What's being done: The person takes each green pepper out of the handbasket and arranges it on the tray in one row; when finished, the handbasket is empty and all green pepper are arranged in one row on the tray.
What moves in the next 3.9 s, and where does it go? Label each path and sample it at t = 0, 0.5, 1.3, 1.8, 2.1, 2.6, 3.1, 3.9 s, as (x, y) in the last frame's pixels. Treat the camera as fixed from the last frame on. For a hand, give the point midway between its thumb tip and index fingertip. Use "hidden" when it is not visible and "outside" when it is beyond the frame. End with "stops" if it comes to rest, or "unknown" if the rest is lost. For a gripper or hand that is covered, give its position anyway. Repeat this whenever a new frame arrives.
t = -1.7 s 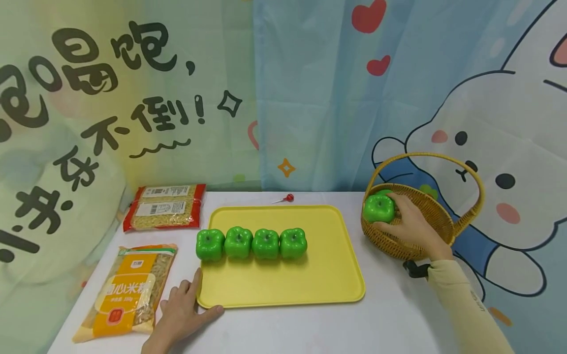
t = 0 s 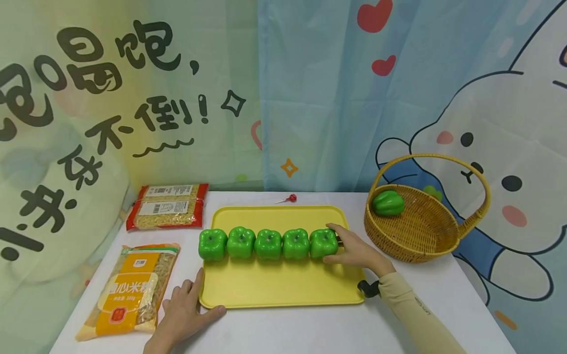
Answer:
right hand: (331, 239) (330, 239) (378, 214) (394, 199) (396, 193) (392, 195) (392, 200) (400, 198)

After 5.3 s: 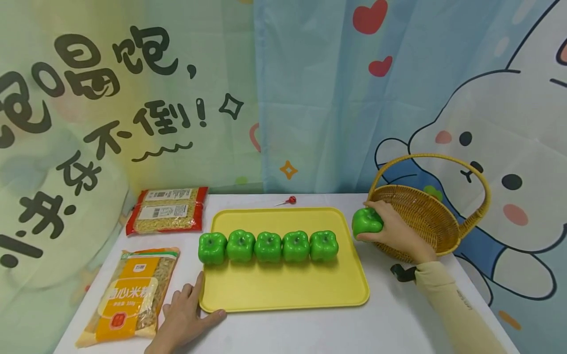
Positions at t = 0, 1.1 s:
green bell pepper: (367, 223) (350, 244)
right hand: (365, 220) (347, 242)

